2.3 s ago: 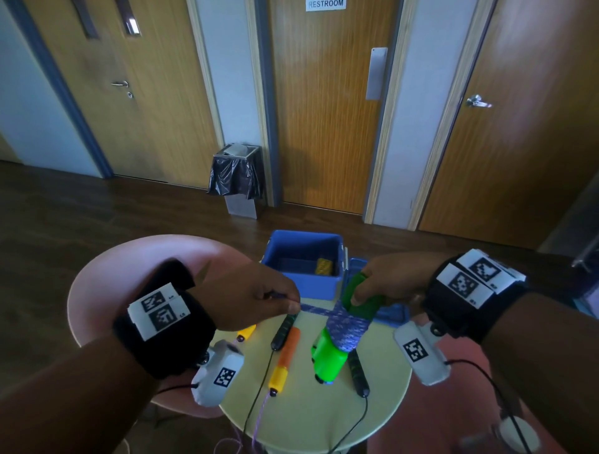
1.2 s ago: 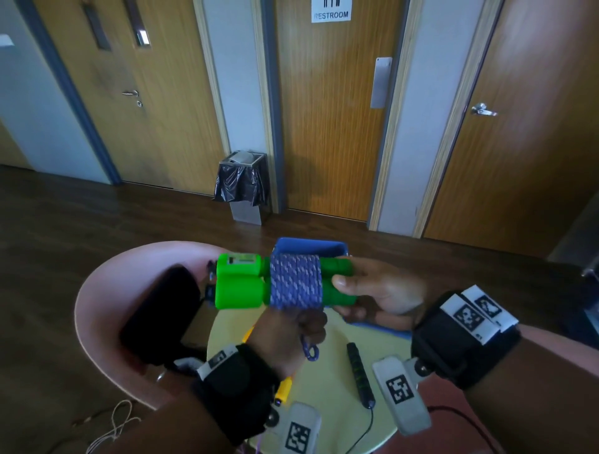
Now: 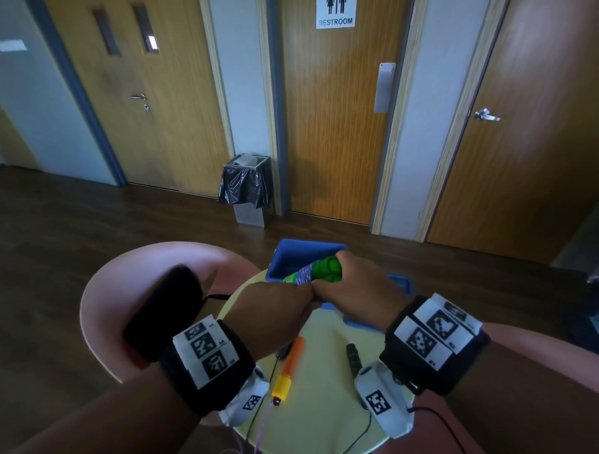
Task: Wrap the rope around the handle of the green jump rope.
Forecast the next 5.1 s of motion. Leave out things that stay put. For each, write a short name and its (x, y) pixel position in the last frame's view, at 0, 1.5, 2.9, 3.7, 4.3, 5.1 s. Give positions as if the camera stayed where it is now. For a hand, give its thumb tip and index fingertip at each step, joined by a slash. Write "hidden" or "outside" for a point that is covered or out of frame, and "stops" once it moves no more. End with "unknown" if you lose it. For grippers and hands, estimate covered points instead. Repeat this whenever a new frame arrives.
green jump rope with blue-purple cord: (309, 273) (318, 289) (252, 270) (201, 245) (195, 255) (204, 265)
left hand: (317, 300)/(307, 305) (297, 264)/(290, 289) (242, 273)/(250, 279) (205, 261)/(206, 266) (202, 261)/(193, 274) (192, 254)/(186, 231)
right hand: (310, 281)/(330, 277) (318, 294)/(301, 263) (250, 284)/(266, 245) (209, 269)/(220, 232) (207, 276)/(215, 240) (192, 258)/(203, 245)

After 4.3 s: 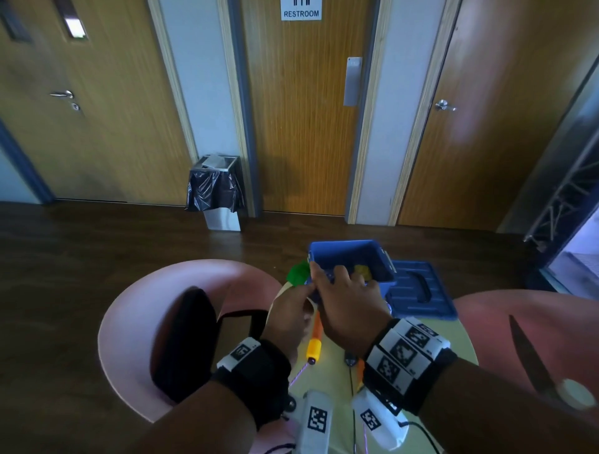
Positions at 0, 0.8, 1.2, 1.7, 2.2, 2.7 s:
green jump rope with blue-purple cord: (301, 277) (320, 290) (317, 279) (348, 286) (373, 272) (373, 296)
left hand: (314, 283)/(314, 300) (293, 277)/(290, 253) (295, 278)/(293, 260) (336, 266)/(336, 245) (385, 254)/(387, 238) (400, 241)/(390, 253)
right hand: (319, 298)/(315, 257) (300, 282)/(301, 265) (294, 281)/(301, 262) (346, 273)/(344, 262) (398, 262)/(400, 256) (409, 283)/(392, 272)

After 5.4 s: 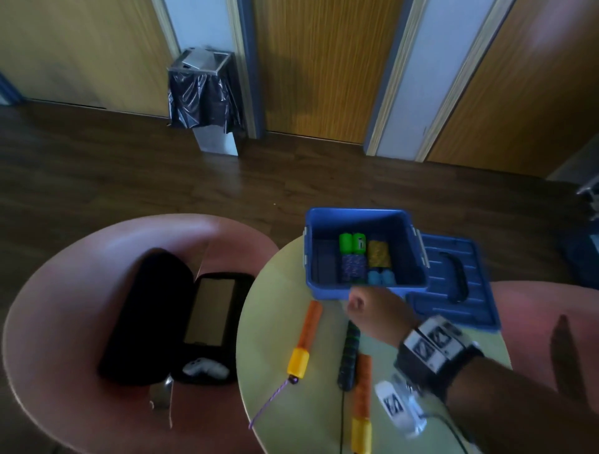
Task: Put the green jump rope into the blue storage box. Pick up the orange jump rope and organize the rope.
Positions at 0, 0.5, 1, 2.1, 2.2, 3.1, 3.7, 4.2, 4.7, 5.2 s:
orange and yellow jump rope with pink cord: (361, 404) hidden hidden outside outside outside outside outside outside outside

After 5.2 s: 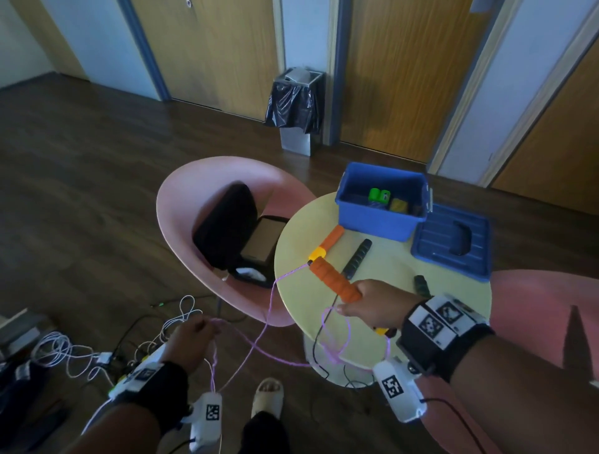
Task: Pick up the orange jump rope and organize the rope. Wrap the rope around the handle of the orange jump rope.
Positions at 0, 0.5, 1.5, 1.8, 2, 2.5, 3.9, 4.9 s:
orange and yellow jump rope with pink cord: (349, 293) (317, 245) (289, 243) (325, 257) (391, 239) (448, 260) (491, 238) (446, 270)
left hand: (220, 325)/(220, 335) (246, 280)/(238, 288) (261, 259)/(266, 265) (288, 270)/(284, 282) (279, 300)/(273, 314) (283, 319)/(278, 322) (484, 263)/(483, 220) (440, 285)/(442, 241)
right hand: (334, 306)/(350, 310) (308, 250)/(309, 254) (285, 235)/(280, 242) (317, 249)/(317, 261) (384, 231)/(385, 244) (440, 253)/(431, 256) (488, 218)/(451, 218) (458, 296)/(454, 263)

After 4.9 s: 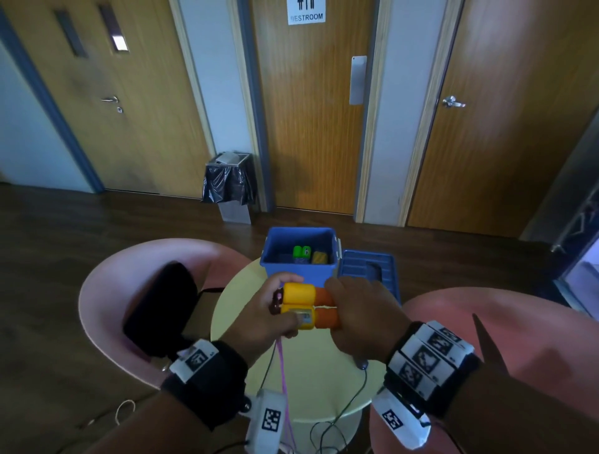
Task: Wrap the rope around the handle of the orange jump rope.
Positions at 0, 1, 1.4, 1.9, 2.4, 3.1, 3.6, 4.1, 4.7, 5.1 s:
orange and yellow jump rope with pink cord: (316, 306) (303, 308) (309, 309) (343, 286) (346, 287) (304, 353) (300, 355) (291, 295) (305, 286) (300, 348)
left hand: (306, 319)/(306, 284) (282, 298)/(288, 287) (289, 297)/(296, 287) (292, 292)/(307, 311) (293, 327)/(288, 342) (305, 315)/(289, 316) (303, 326)/(288, 331) (294, 302)/(301, 320) (305, 328)/(313, 345) (302, 331)/(304, 325)
right hand: (332, 324)/(328, 299) (314, 322)/(318, 304) (317, 323)/(319, 304) (327, 311)/(320, 299) (339, 310)/(347, 310) (326, 349)/(324, 338) (318, 369)/(319, 352) (290, 307)/(304, 295) (322, 290)/(324, 279) (324, 328)/(325, 324)

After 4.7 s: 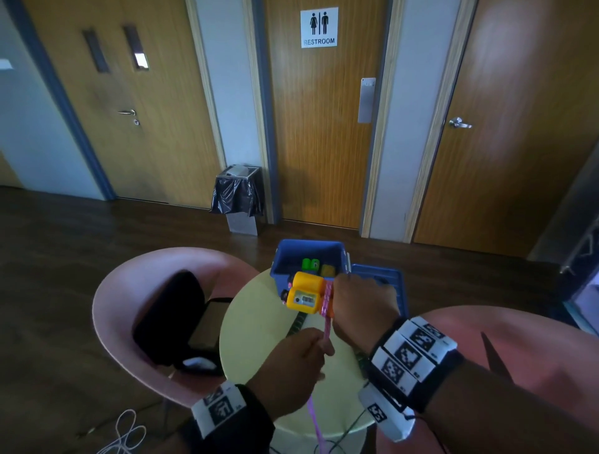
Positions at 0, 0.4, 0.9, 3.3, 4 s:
orange and yellow jump rope with pink cord: (321, 297) (316, 357) (322, 362) (303, 307) (311, 286)
left hand: (321, 339)/(328, 355) (319, 340)/(321, 335) (330, 340)/(322, 328) (306, 290)/(319, 289) (312, 340)/(321, 358)
right hand: (337, 302)/(339, 291) (339, 339)/(340, 335) (355, 357)/(348, 348) (310, 320)/(324, 295) (331, 295)/(336, 286)

